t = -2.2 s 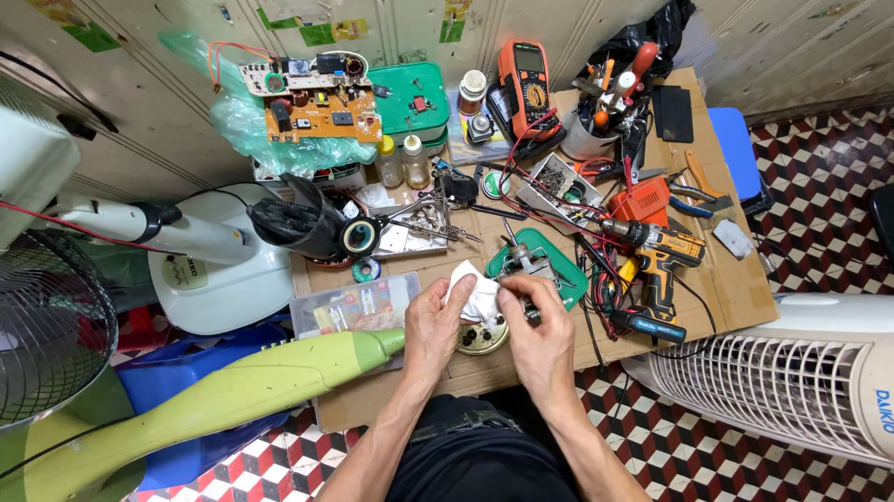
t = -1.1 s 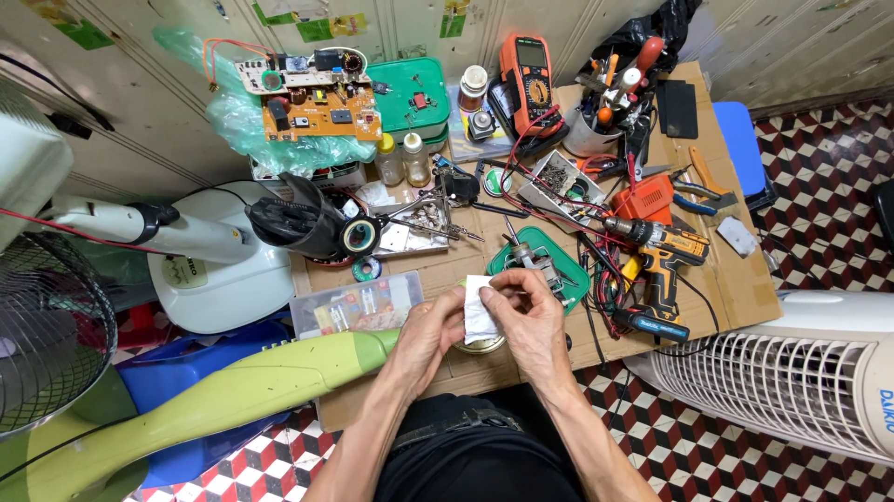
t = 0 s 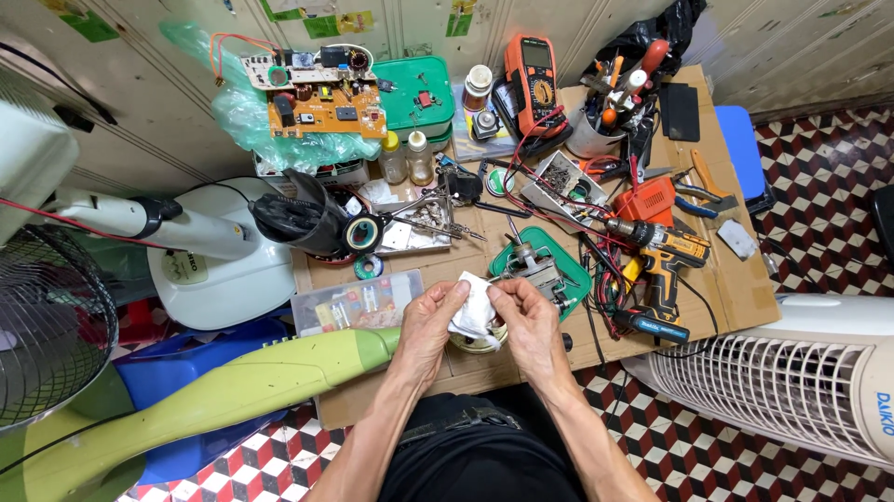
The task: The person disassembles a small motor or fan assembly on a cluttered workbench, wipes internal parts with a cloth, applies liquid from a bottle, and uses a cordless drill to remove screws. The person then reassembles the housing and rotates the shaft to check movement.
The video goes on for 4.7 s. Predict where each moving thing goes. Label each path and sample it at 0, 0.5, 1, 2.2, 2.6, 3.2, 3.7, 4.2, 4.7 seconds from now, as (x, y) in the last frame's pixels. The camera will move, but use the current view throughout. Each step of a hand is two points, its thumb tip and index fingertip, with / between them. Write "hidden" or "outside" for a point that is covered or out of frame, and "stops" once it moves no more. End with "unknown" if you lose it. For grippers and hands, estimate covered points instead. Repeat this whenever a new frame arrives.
white cloth: (472, 305) (477, 307) (480, 300) (461, 298) (456, 296) (453, 292) (444, 267) (385, 251) (385, 251)
small washer: hidden hidden hidden hidden hidden (492, 290) (612, 328) (575, 254) hidden
left hand: (462, 288)/(472, 288) (460, 285)/(473, 286) (460, 283)/(472, 280) (446, 288)/(456, 290) (450, 288)/(454, 297) (434, 267)/(436, 270) (430, 279)/(447, 276) (418, 274)/(415, 259) (417, 285)/(405, 264)
right hand: (494, 293)/(487, 294) (488, 291)/(485, 291) (496, 281)/(500, 266) (469, 296)/(471, 286) (461, 298)/(466, 285) (490, 299)/(492, 288) (614, 336)/(611, 328) (577, 257)/(574, 249) (542, 253)/(537, 248)

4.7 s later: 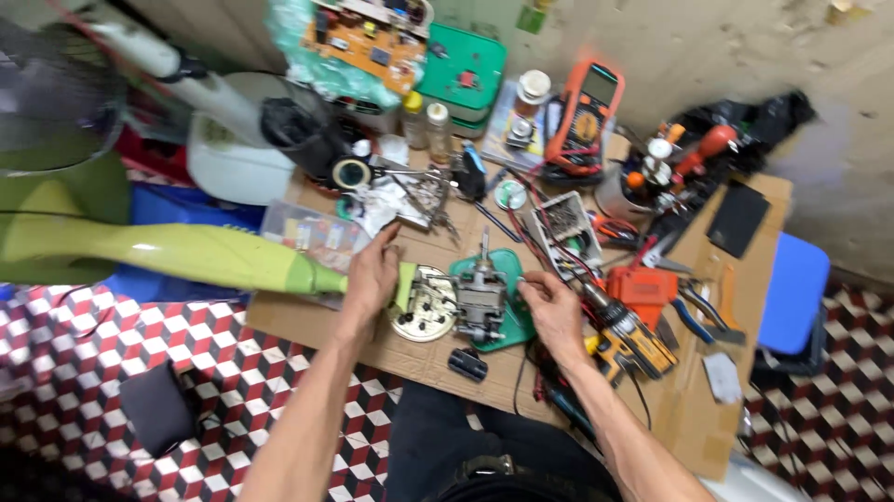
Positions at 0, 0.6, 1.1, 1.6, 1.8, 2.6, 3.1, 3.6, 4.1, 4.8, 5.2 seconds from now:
motor stator with copper windings: (481, 303) (481, 303) (481, 303) (481, 303) (481, 303) (481, 303) (481, 303) (480, 325) (476, 329) (478, 336) (481, 342)
rotor with shaft and metal end cover: (483, 275) (483, 275) (483, 275) (483, 275) (483, 275) (483, 275) (483, 275) (480, 297) (479, 296) (487, 307) (486, 314)
left hand: (391, 247)/(394, 226) (474, 348)/(466, 328) (496, 350)/(486, 322) (481, 355)/(473, 337) (492, 348)/(483, 331) (516, 278)/(516, 275) (489, 265)/(497, 247) (485, 361)/(439, 347) (502, 341)/(451, 334) (475, 338)/(439, 333) (476, 337)/(474, 323)
right hand: (521, 286)/(521, 280) (521, 279)/(518, 271) (507, 336)/(500, 333) (506, 338)/(497, 337) (529, 317)/(524, 313) (593, 352)/(585, 349) (596, 314)/(582, 315) (481, 291)/(495, 283) (470, 306)/(489, 286) (484, 319)/(499, 300) (488, 322)/(491, 295)

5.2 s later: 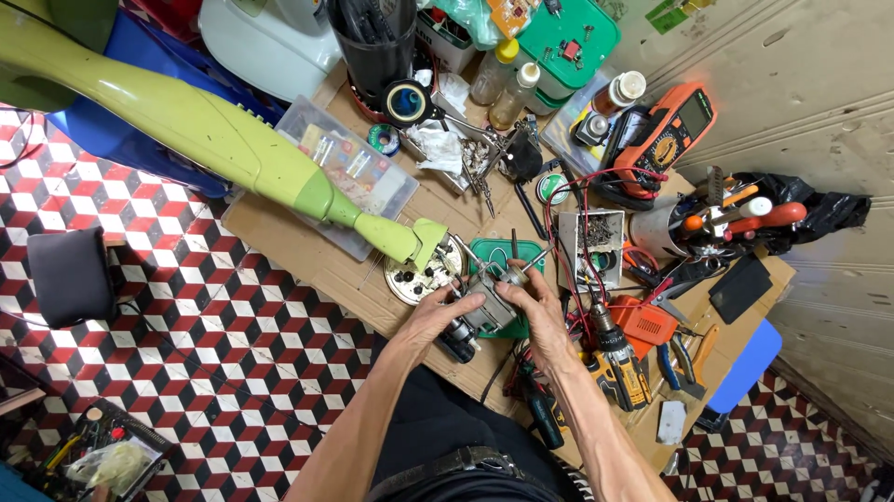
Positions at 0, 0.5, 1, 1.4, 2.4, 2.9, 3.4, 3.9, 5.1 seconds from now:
motor stator with copper windings: (487, 305) (488, 302) (490, 295) (489, 296) (486, 299) (482, 301) (480, 298) (483, 289) (442, 317)
rotor with shaft and metal end cover: (510, 280) (503, 278) (502, 272) (504, 269) (509, 265) (515, 265) (549, 267) (565, 280) (536, 319)
left hand: (479, 299)/(471, 283) (481, 293)/(477, 284) (480, 282)/(478, 275) (482, 283)/(478, 276) (480, 285)/(468, 277) (476, 291)/(466, 284) (476, 296)/(466, 279) (482, 287)/(464, 267) (419, 308)/(458, 281)
right hand: (502, 288)/(507, 263) (524, 253)/(502, 257) (522, 243)/(503, 254) (528, 239)/(506, 249) (534, 233)/(511, 244) (545, 230)/(523, 239) (587, 232)/(567, 237) (598, 262)/(575, 249) (577, 287)/(552, 284)

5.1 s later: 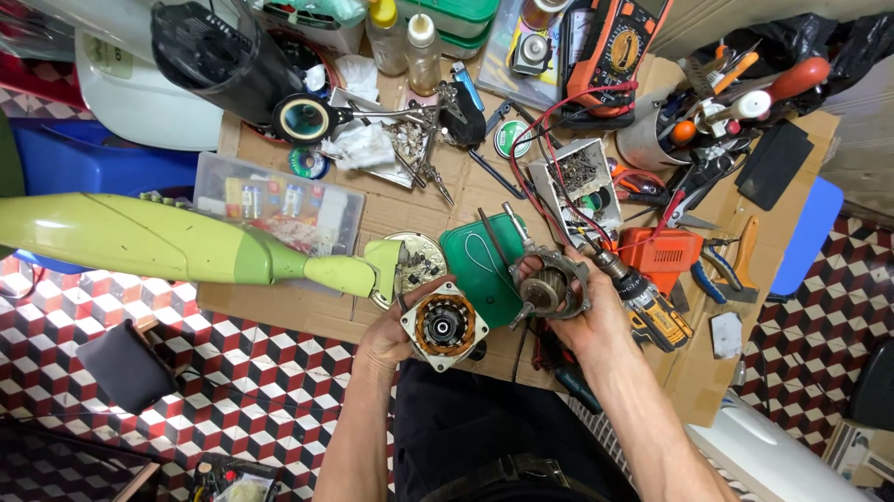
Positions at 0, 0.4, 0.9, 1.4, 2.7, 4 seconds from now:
motor stator with copper windings: (444, 325) (447, 325) (468, 297) (473, 288) (490, 292) (490, 292)
rotor with shaft and metal end cover: (548, 286) (554, 287) (591, 287) (599, 275) (626, 291) (619, 268)
left hand: (410, 336)/(451, 279) (403, 332)/(456, 282) (461, 306)/(455, 267) (465, 282)/(442, 265) (529, 239)/(538, 234) (531, 279)/(534, 267)
right hand: (575, 246)/(548, 251) (582, 247)/(553, 251) (629, 262)/(605, 251) (647, 261)/(619, 249) (678, 291)/(647, 269) (687, 257)/(660, 244)

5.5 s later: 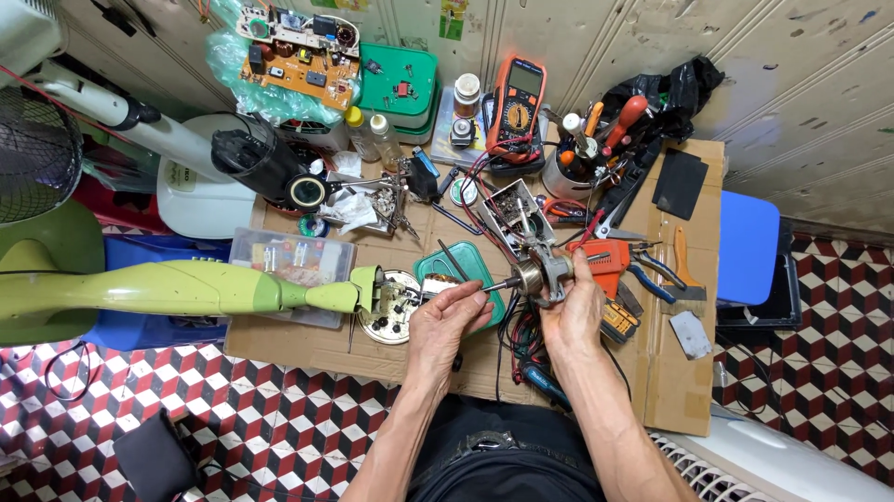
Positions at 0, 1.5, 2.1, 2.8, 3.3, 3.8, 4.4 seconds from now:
rotor with shaft and metal end cover: (539, 275) (514, 279) (528, 259) (524, 239) (517, 247) (499, 221) (502, 219)
clear oil bottle with white cap: (387, 144) (387, 144) (387, 144) (388, 149) (372, 138) (426, 311) (455, 326)
left hand: (479, 297)/(479, 285) (482, 301)/(473, 275) (381, 255)/(378, 239) (401, 157)/(379, 150) (391, 141)/(362, 132) (433, 304)/(433, 291) (459, 309)/(472, 321)
right hand: (583, 252)/(560, 252) (554, 252)/(531, 255) (566, 239)/(547, 236) (563, 226)/(547, 224) (554, 229)/(542, 223) (536, 201)/(513, 202) (535, 200)/(514, 203)

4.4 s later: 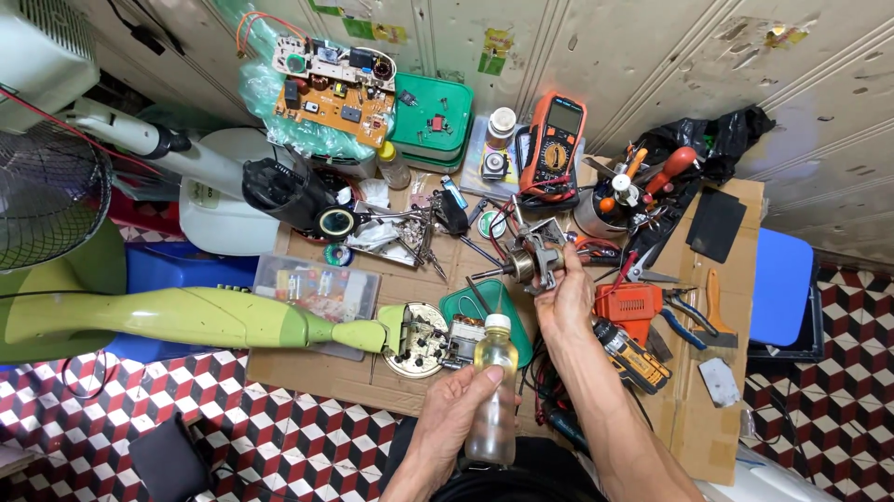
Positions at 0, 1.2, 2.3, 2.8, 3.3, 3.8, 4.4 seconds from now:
rotor with shaft and metal end cover: (535, 261) (534, 260) (529, 260) (545, 264) (556, 285) (537, 295) (535, 298)
clear oil bottle with white cap: (493, 392) (489, 388) (490, 388) (388, 241) (425, 176) stops
left hand: (496, 371)/(506, 378) (482, 359)/(504, 374) (486, 361)/(502, 377) (411, 254)/(377, 235) (436, 183)/(417, 163) (407, 234)/(401, 227) (454, 331)/(441, 359)
right hand: (572, 245)/(549, 245) (572, 243)/(548, 243) (569, 243)/(547, 243) (585, 251)/(567, 248) (595, 271)/(573, 267) (569, 273)/(551, 277) (566, 272)/(546, 278)

